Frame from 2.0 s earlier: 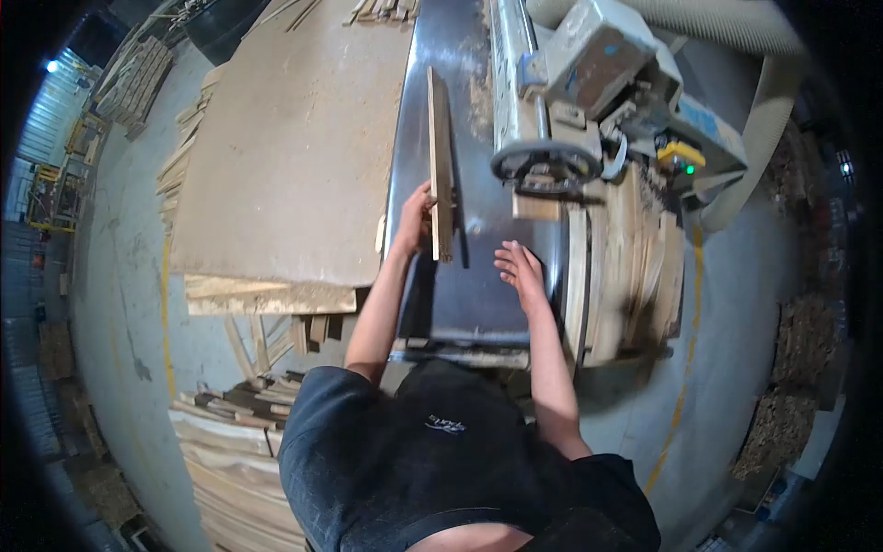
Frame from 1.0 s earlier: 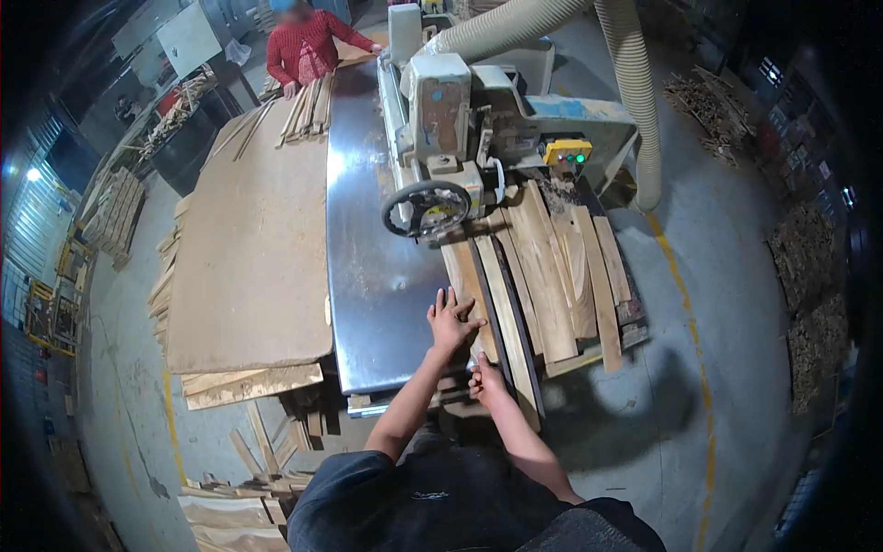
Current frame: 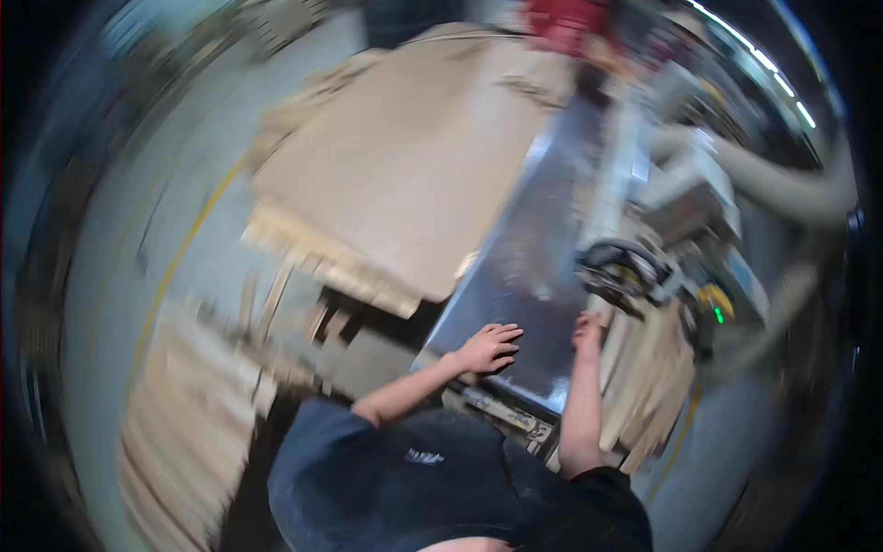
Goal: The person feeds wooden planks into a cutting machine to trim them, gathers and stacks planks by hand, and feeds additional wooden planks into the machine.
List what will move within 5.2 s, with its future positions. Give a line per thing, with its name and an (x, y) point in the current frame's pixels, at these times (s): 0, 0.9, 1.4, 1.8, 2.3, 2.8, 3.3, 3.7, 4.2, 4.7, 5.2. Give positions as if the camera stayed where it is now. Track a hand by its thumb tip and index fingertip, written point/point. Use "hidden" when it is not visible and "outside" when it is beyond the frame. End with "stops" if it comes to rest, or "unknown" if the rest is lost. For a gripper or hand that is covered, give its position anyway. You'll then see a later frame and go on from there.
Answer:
wide wooden plank: hidden (171, 539) (166, 544) (164, 535) (176, 523) (198, 548) (195, 548) (194, 541) (198, 542) (197, 538) (202, 549)
long wooden plank: hidden hidden (162, 514) (162, 514) (162, 514) (162, 514) (193, 520) (184, 501) (167, 495) (138, 505) (182, 543)
left hand: (511, 357)/(516, 346) (275, 545)/(283, 533) outside outside outside outside outside outside outside outside outside
right hand: (596, 307)/(584, 311) (416, 396)/(426, 388) (177, 433)/(177, 421) (118, 481)/(115, 468) (123, 485)/(125, 462) (140, 503)/(139, 474) (159, 482)/(156, 461) (187, 510)/(190, 481) (180, 496)/(185, 488) (137, 486)/(145, 476) (193, 535)/(178, 506)

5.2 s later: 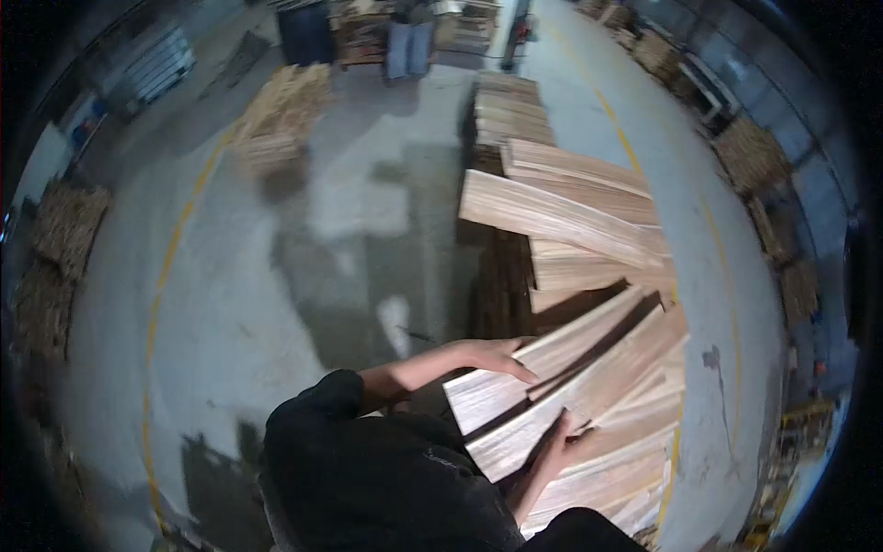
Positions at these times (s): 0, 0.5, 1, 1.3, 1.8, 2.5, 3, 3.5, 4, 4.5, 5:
long wooden plank: (586, 393) (587, 387) (589, 393) (587, 391) (588, 393) (591, 393) (600, 375) (589, 388) stops
bunch of wooden planks: (563, 221) (555, 219) (557, 238) (563, 246) (555, 244) (547, 248) (548, 248) (554, 262) (488, 280) (491, 279) (446, 273)
left hand: (536, 383)/(541, 343) (538, 188)/(528, 162) (533, 241)/(529, 214) (534, 250)/(537, 229) (531, 246)/(524, 248) (521, 253)/(516, 257) (524, 256)/(517, 256) (527, 264)/(528, 255) (429, 286)/(434, 277) (489, 277)/(491, 276) (424, 273)/(434, 270)
right hand: (570, 410)/(598, 419) (568, 409)/(593, 414) (568, 412)/(589, 419) (564, 411)/(584, 417) (565, 410)/(589, 414) (582, 417)/(595, 433) (581, 410)/(585, 425) (582, 412)/(586, 415) (522, 393)/(531, 387) (467, 303)/(469, 314) (423, 299)/(424, 301)

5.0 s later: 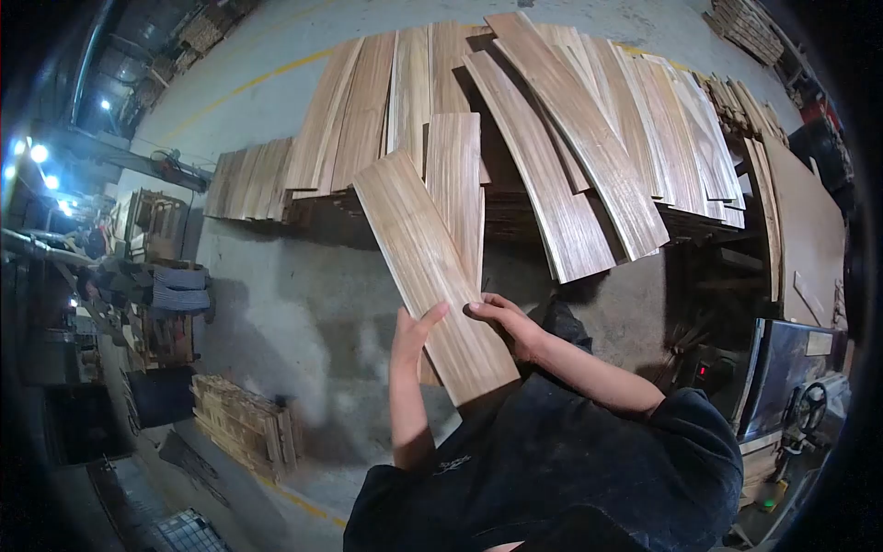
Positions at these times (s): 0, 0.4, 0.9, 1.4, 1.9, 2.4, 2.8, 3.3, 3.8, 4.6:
bunch of wooden planks: (435, 273) (414, 320) (347, 394) (381, 274) (578, 136) (569, 129) (569, 136) (570, 191) (569, 200) (651, 182)
left hand: (442, 304)/(435, 290) (432, 370)/(423, 349) (386, 440)/(355, 415) (355, 332)/(373, 286) (558, 126)/(495, 104) (555, 151)/(518, 150) (557, 156)/(518, 159) (518, 224)/(505, 234) unknown
right hand: (472, 307)/(469, 303) (443, 370)/(456, 349) (409, 436)/(398, 403) (449, 354)/(468, 257) (593, 147)/(634, 116) (594, 144)/(609, 126) (602, 127)/(605, 126) (617, 208)/(635, 201) (615, 232)/(618, 230) (698, 210)/(667, 218)

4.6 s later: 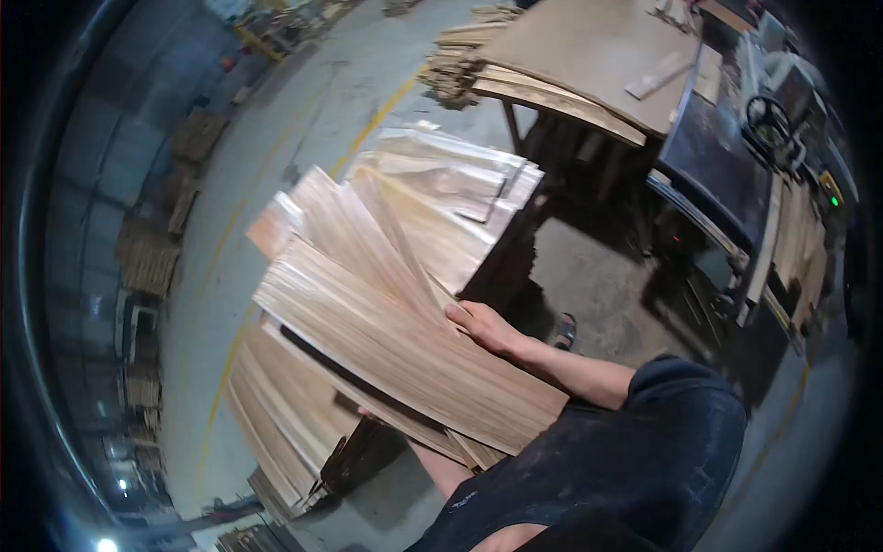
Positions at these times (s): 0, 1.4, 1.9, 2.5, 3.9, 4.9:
pale wooden plank: (708, 73) (708, 73) (708, 73) (712, 66) (725, 126) (747, 190)
bunch of wooden planks: (397, 345) (636, 48) (652, 63) (652, 65) (651, 62) (653, 70)
right hand: (445, 309)/(451, 323) (650, 72)/(664, 83) (700, 104)/(708, 103) (712, 106)/(718, 109) (704, 173)/(716, 172) (720, 258)/(732, 253)

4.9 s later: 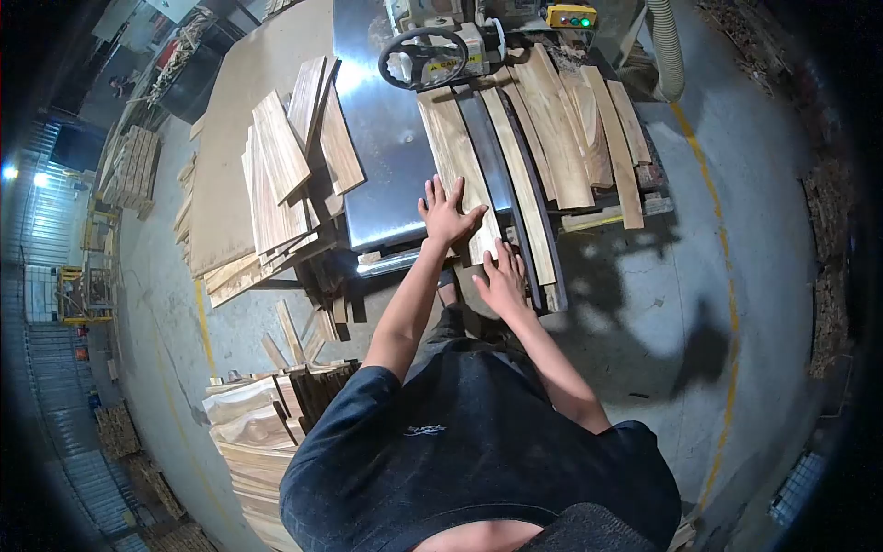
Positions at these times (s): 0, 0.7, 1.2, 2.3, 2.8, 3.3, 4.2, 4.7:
pale wooden plank: (457, 166) (460, 159) (465, 160) (470, 163) (474, 162) (469, 167) (461, 164) (463, 154)
left hand: (486, 211)/(460, 178) (484, 217)/(459, 178) (480, 199)/(454, 176) (475, 195)/(452, 177) (476, 196)/(453, 177) (476, 195)/(452, 176) (492, 208)/(454, 189) (485, 190)/(449, 171)
right hand: (477, 279)/(488, 254) (523, 277)/(526, 261) (535, 277)/(534, 268) stops

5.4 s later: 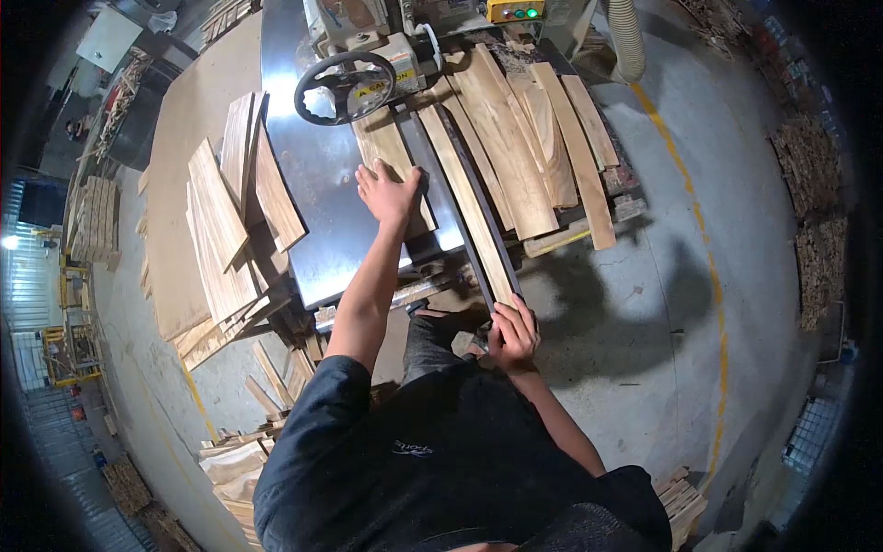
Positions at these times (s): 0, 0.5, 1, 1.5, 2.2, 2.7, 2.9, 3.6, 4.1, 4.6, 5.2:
pale wooden plank: (388, 152) (386, 147) (367, 158) hidden hidden hidden hidden hidden hidden hidden hidden
left hand: (415, 173)/(375, 161) (382, 149)/(362, 147) (396, 389)/(396, 401) outside outside outside outside outside outside outside outside
right hand: (498, 324)/(497, 316) (495, 322)/(492, 315) (457, 354)/(445, 355) (469, 383)/(481, 382) (616, 548)/outside outside outside (491, 316)/(495, 296) (480, 320)/(485, 305) outside (548, 519)/(502, 506)

